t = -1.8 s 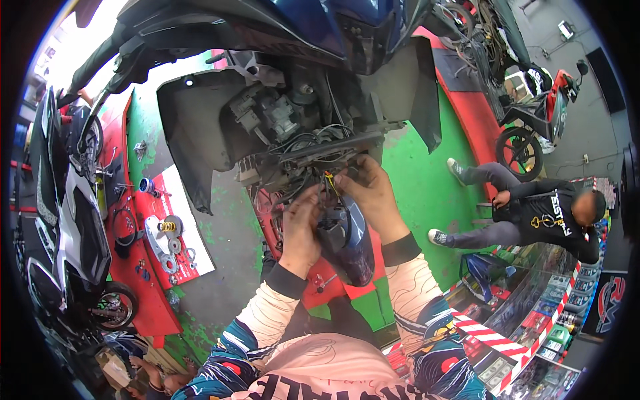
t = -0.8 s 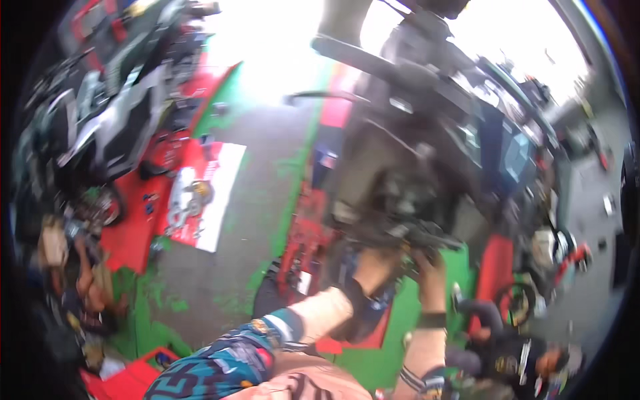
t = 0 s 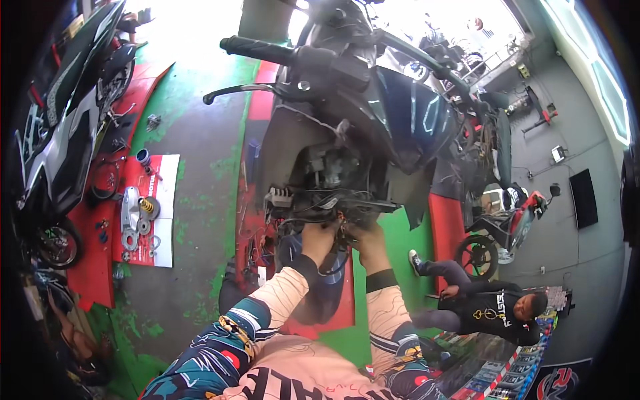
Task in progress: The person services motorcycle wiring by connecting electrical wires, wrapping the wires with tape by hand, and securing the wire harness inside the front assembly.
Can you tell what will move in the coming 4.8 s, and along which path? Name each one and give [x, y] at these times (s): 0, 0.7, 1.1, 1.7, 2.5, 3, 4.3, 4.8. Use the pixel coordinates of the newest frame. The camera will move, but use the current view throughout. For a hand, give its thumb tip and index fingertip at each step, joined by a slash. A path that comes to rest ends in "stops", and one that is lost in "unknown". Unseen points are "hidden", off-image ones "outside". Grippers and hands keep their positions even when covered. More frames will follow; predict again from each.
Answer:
wire harness with colored wires and black connectors: [341, 224] [324, 214] [304, 202] [307, 205] [317, 232] [314, 238] hidden hidden
small strip of black tape: hidden hidden hidden [390, 388] [419, 273] [386, 268] hidden hidden
left hand: [336, 221]/[334, 218] [324, 225]/[318, 215] [305, 202]/[305, 202] [310, 204]/[311, 207] [318, 245]/[318, 237] [313, 246]/[314, 244] [326, 212]/[318, 209] [322, 216]/[315, 209]
right hand: [348, 228]/[353, 218] [342, 226]/[349, 215] [413, 343]/[411, 337] [397, 389]/[396, 385] [427, 277]/[419, 273] [395, 268]/[385, 268] [333, 207]/[325, 200] [330, 214]/[328, 213]

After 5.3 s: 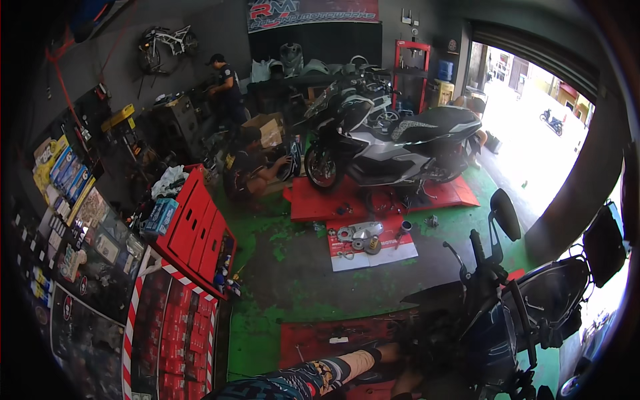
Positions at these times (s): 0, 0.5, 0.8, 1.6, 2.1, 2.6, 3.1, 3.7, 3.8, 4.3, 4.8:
wire harness with colored wires and black connectors: hidden hidden [394, 360] [384, 353] [392, 354] [393, 354] [392, 350] [388, 353] [388, 353] [387, 349] [389, 347]
left hand: [407, 357]/[408, 353] [399, 364]/[401, 361] [389, 355]/[389, 354] [383, 347]/[382, 348] [390, 347]/[391, 350] [390, 350]/[390, 352] [389, 346]/[387, 350] [390, 350]/[387, 349] [391, 351]/[389, 350] [387, 349]/[385, 348] [387, 346]/[387, 346]
right hand: [411, 362]/[418, 359] [408, 367]/[413, 363] [400, 367]/[402, 364] [392, 359]/[393, 359] [394, 365]/[395, 361] [402, 360]/[398, 361] [404, 359]/[398, 363] [389, 364]/[392, 358] [390, 362]/[392, 358] [389, 352]/[387, 352] [391, 350]/[388, 352]

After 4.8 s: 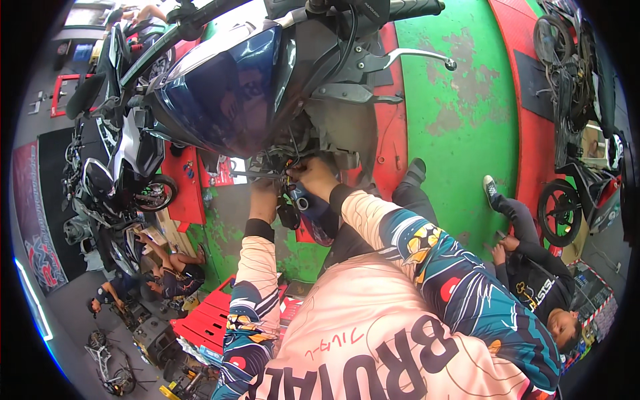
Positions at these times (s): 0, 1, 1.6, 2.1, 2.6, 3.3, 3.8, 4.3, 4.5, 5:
wire harness with colored wires and black connectors: [285, 175] [289, 178] [292, 175] [298, 177] [315, 163] [317, 159] [310, 165] [311, 159] [308, 157] [306, 165]
left hand: [281, 179]/[284, 177] [277, 176]/[279, 173] [283, 177]/[286, 175] [293, 172]/[294, 170] [305, 161]/[303, 161] [305, 163]/[310, 166] [300, 169]/[302, 168] [309, 163]/[309, 157] [301, 165]/[301, 162] [300, 171]/[297, 167]
right hand: [288, 174]/[293, 173] [295, 172]/[298, 171] [297, 172]/[298, 171] [308, 170]/[305, 169] [323, 167]/[315, 158] [337, 158]/[324, 154] [308, 160]/[308, 160] [307, 157]/[306, 156] stops

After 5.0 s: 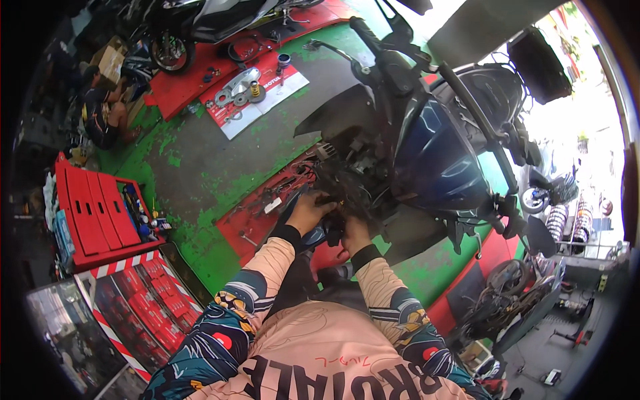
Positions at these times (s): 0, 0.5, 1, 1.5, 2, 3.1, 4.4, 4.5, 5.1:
wire harness with colored wires and black connectors: [337, 207] [335, 209] [334, 211] [331, 215] [330, 215] [329, 211] [315, 209] [316, 209] [320, 206]
left hand: [333, 206]/[329, 200] [332, 214]/[336, 202] [327, 219]/[333, 209] [327, 223]/[329, 205] [328, 225]/[329, 213] [324, 200]/[322, 203] [316, 206]/[317, 202] stops
right hand: [340, 205]/[340, 200] [344, 213]/[341, 207] [345, 208]/[336, 204] [338, 210]/[332, 207] [337, 209]/[331, 205] [336, 211]/[332, 213] [318, 211]/[314, 214] [319, 212]/[315, 214] [324, 207]/[321, 205]

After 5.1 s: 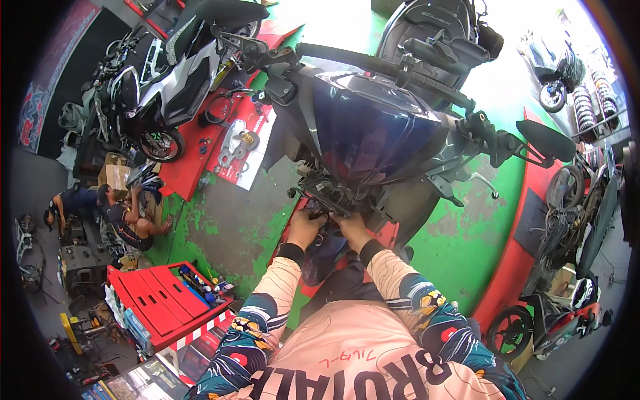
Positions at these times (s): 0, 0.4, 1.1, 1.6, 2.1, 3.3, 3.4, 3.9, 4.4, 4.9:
wire harness with colored wires and black connectors: [327, 216] [327, 217] [331, 219] [334, 216] [326, 218] [322, 216] [326, 215] [323, 217] [341, 219] hidden
left hand: [323, 218]/[321, 217] [325, 221]/[323, 220] [329, 220]/[330, 219] [327, 211]/[328, 211] [324, 216]/[327, 213] [320, 220]/[316, 220] [321, 220]/[316, 220] [327, 219]/[321, 221] [339, 219]/[333, 216] [340, 219]/[335, 215]

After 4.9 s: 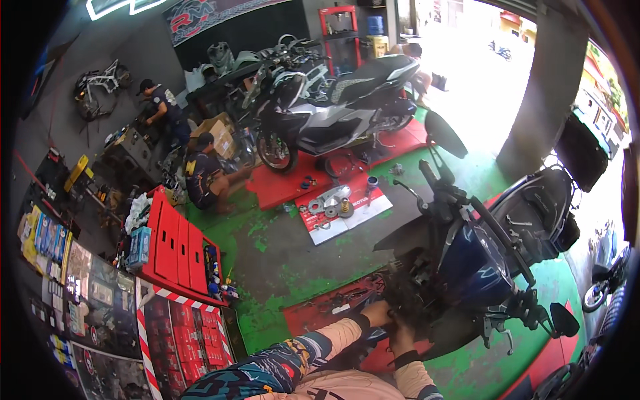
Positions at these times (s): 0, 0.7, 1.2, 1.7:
left hand: [393, 318]/[389, 312] [397, 312]/[394, 308] [395, 315]/[391, 311] [382, 310]/[382, 306]

